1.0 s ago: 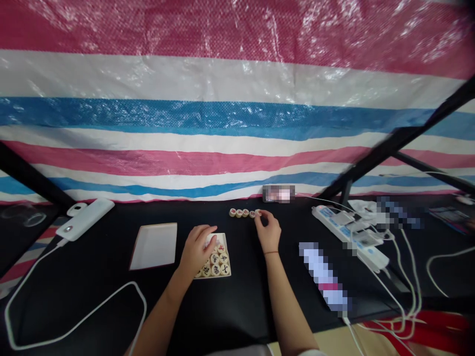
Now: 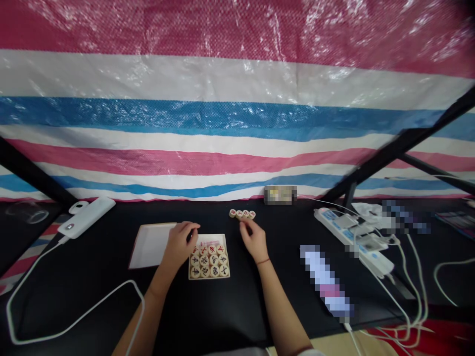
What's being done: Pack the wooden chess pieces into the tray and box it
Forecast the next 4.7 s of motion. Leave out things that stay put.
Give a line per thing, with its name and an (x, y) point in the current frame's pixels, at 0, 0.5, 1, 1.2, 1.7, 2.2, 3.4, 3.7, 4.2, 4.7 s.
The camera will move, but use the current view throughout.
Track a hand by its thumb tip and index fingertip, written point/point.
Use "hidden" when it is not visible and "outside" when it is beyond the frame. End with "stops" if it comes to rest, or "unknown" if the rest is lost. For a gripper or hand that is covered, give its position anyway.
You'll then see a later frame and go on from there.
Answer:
round wooden chess piece: hidden hidden hidden (206, 235) (216, 230) (231, 223) stops
round wooden chess piece: hidden hidden hidden hidden (209, 227) (205, 228) (203, 237) hidden hidden hidden
left hand: (195, 231)/(201, 229) (194, 248)/(195, 250) (196, 251)/(199, 247) (203, 237)/(204, 230) (209, 229)/(209, 225) (207, 232)/(205, 221) (207, 236)/(212, 228) (203, 234)/(208, 227) (206, 244)/(204, 249) (206, 246)/(203, 250)
right hand: (244, 224)/(240, 221) (225, 237)/(219, 241) (223, 234)/(220, 239) (219, 239)/(218, 230) (219, 235)/(217, 228) (233, 226)/(231, 224) (232, 223)/(232, 221) (233, 222)/(234, 220) (222, 232)/(216, 235) (219, 234)/(217, 242)

